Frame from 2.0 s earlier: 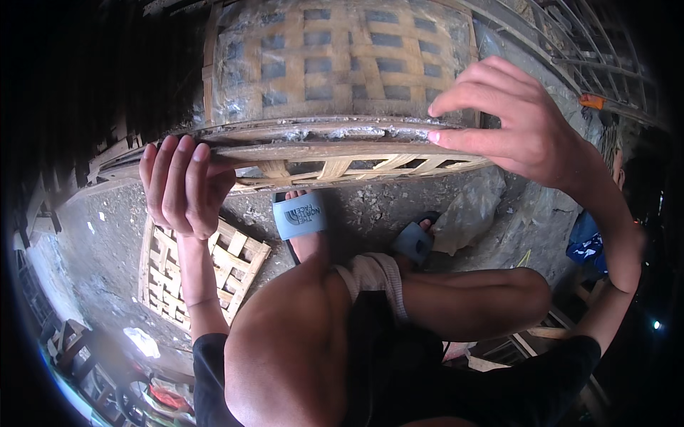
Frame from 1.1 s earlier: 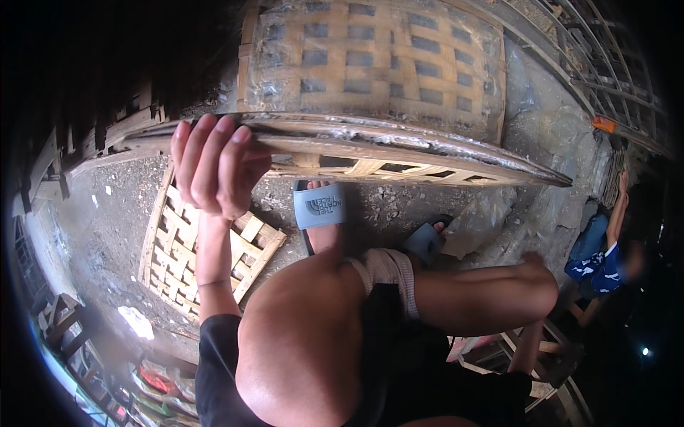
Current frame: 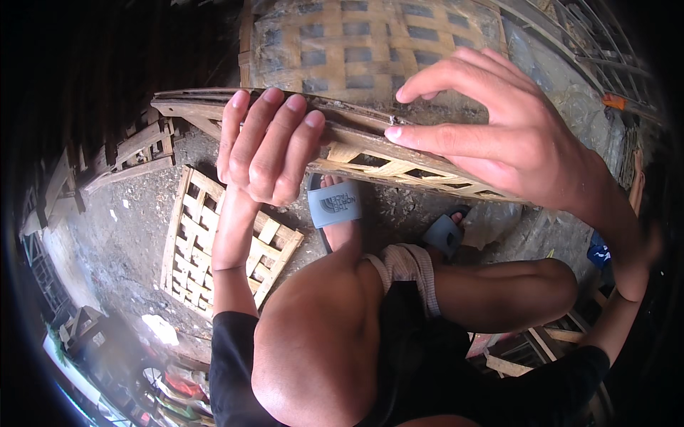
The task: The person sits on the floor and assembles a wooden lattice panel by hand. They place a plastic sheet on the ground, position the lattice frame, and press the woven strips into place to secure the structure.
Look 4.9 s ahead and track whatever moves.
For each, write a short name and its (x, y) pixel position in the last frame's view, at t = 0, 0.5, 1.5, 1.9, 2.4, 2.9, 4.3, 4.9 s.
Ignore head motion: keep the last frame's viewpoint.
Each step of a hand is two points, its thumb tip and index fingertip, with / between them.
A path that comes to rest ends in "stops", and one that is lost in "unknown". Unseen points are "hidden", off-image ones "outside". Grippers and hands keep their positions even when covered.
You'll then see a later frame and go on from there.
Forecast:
woven bamboo lattice panel with wooden frame: (369, 152) (372, 155) (353, 166) (365, 163) (347, 144) (336, 144) (329, 154) (362, 109)
left hand: (323, 127)/(314, 105) (331, 125)/(313, 115) (310, 167)/(309, 158) (312, 146)/(302, 139) (326, 140)/(305, 134) (304, 148)/(314, 153) (296, 164)/(307, 162) (325, 61)/(313, 40)
right hand: (438, 145)/(400, 134) (425, 145)/(416, 135) (607, 215)/(610, 207) (565, 261)/(565, 256) (440, 145)/(366, 135) (400, 169)/(353, 150) (451, 192)/(362, 173) (452, 133)/(438, 82)

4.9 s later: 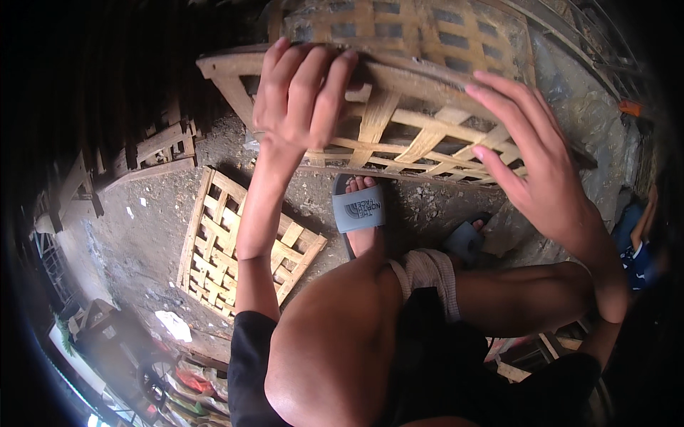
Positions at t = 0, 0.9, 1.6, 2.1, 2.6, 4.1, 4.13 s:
woven bamboo lattice panel with wooden frame: (398, 120) (393, 110) (403, 109) (399, 105) (395, 109) (427, 116) (429, 113)
left hand: (360, 69)/(349, 47) (337, 43)/(345, 13) (369, 33)/(353, 16) (381, 45)/(376, 4) (366, 51)/(375, 23) (434, 56)/(433, 36) (452, 62)/(447, 42)
right hand: (483, 146)/(473, 96) (441, 68)/(446, 41) (438, 44)/(443, 37) (428, 39)/(441, 30) (405, 45)/(412, 13) (522, 208)/(532, 204) (520, 195)/(528, 192)

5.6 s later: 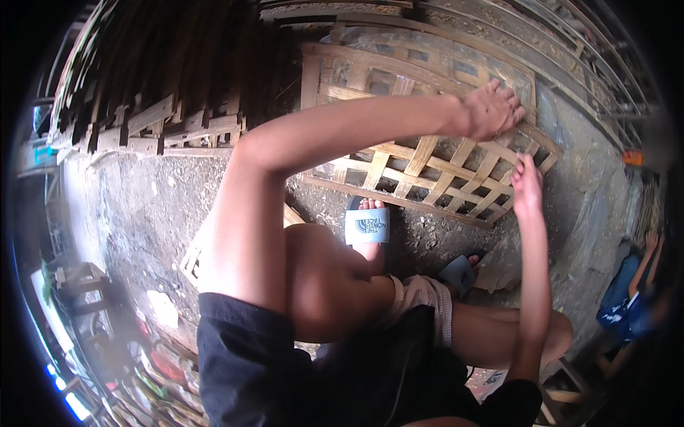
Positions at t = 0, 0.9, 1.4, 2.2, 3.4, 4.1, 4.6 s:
woven bamboo lattice panel with wooden frame: (422, 144) (422, 143) (416, 143) (411, 142) (419, 137) (419, 137) (417, 129)
left hand: (500, 118)/(502, 105) (418, 80)/(405, 78) (398, 85)/(397, 89) (384, 78)/(388, 89) (407, 251)/(407, 247) (450, 103)/(446, 95) (445, 98)/(451, 101)
right hand: (516, 154)/(516, 160) (512, 155)/(514, 159) (444, 99)/(440, 91) (429, 86)/(426, 86) (521, 269)/(523, 270) (498, 93)/(500, 81) (480, 105)/(485, 93)

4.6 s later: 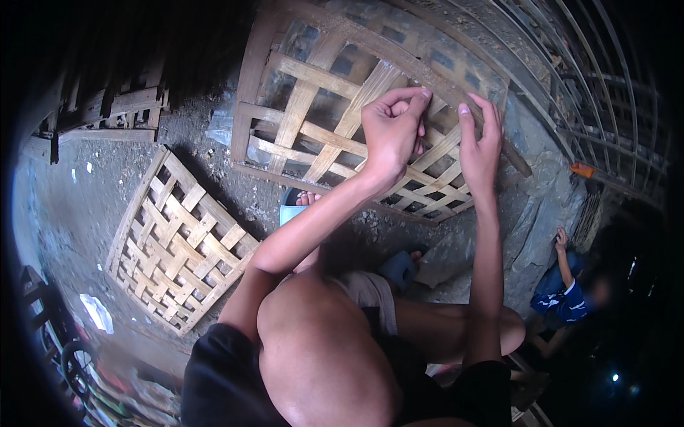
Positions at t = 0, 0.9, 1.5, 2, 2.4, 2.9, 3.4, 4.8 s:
woven bamboo lattice panel with wooden frame: (374, 117) (370, 129) (371, 126) (368, 141) (372, 126) (366, 124) (463, 167) (383, 78)
left hand: (425, 93)/(430, 97) (385, 160)/(383, 139) (385, 137)/(386, 136) (267, 258)/(253, 267) (240, 127)/(220, 113) (236, 118)/(234, 122) (410, 99)/(400, 105) (303, 65)/(281, 34)
right hand: (461, 108)/(467, 95) (459, 125)/(469, 111) (463, 126)/(470, 112) (464, 148)/(475, 130) (497, 131)/(508, 115) (485, 190)/(472, 190) (535, 236)/(518, 247) (481, 116)/(494, 113)

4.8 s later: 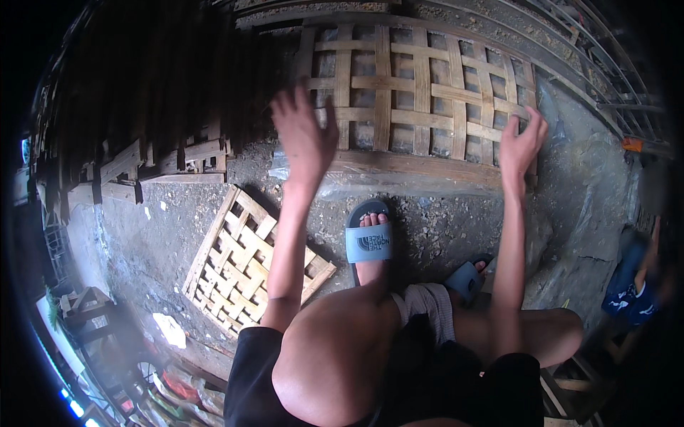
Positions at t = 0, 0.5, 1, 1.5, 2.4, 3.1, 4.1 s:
woven bamboo lattice panel with wooden frame: (411, 96) (411, 101) (411, 102) (411, 101) (403, 92) (413, 89) (446, 112)
left hand: (331, 106)/(303, 82) (295, 136)/(282, 109) (365, 143)/(349, 113) (354, 147)/(344, 121) (288, 102)/(270, 89) (291, 71)/(277, 59) (504, 138)/(506, 117)
right hand: (507, 110)/(520, 103) (501, 140)/(507, 126) (451, 138)/(450, 127) (487, 156)/(487, 149) (462, 104)/(484, 83) (449, 99)/(472, 79) (531, 228)/(533, 225)

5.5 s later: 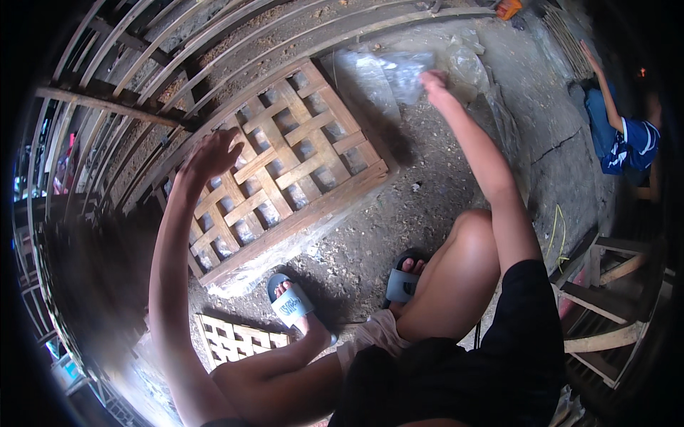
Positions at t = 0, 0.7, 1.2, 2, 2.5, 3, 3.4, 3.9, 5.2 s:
bluish clear plastic sheet: (385, 77) (503, 136) (538, 172) (532, 181) (532, 181) (532, 181) (532, 181) (532, 181) hidden
large translucent plastic sheet: (467, 64) (467, 64) (467, 64) (493, 60) (483, 54) (307, 322) (179, 422) (253, 264) (216, 219)
left hand: (250, 136)/(248, 121) (318, 120)/(320, 101) (284, 117)/(279, 120) (229, 140)/(228, 137) (238, 119)/(237, 118) (304, 108)/(292, 50) (375, 106)/(382, 42) (285, 39)/(268, 56) (175, 245)/(181, 248)
right hand: (433, 68)/(437, 66) (556, 111)/(561, 111) (547, 123)/(553, 119) (475, 72)/(478, 72) (511, 39)/(510, 44) (491, 7)/(496, 26) (394, 41)/(416, 65) (443, 9)/(425, 19) (388, 82)/(392, 84)

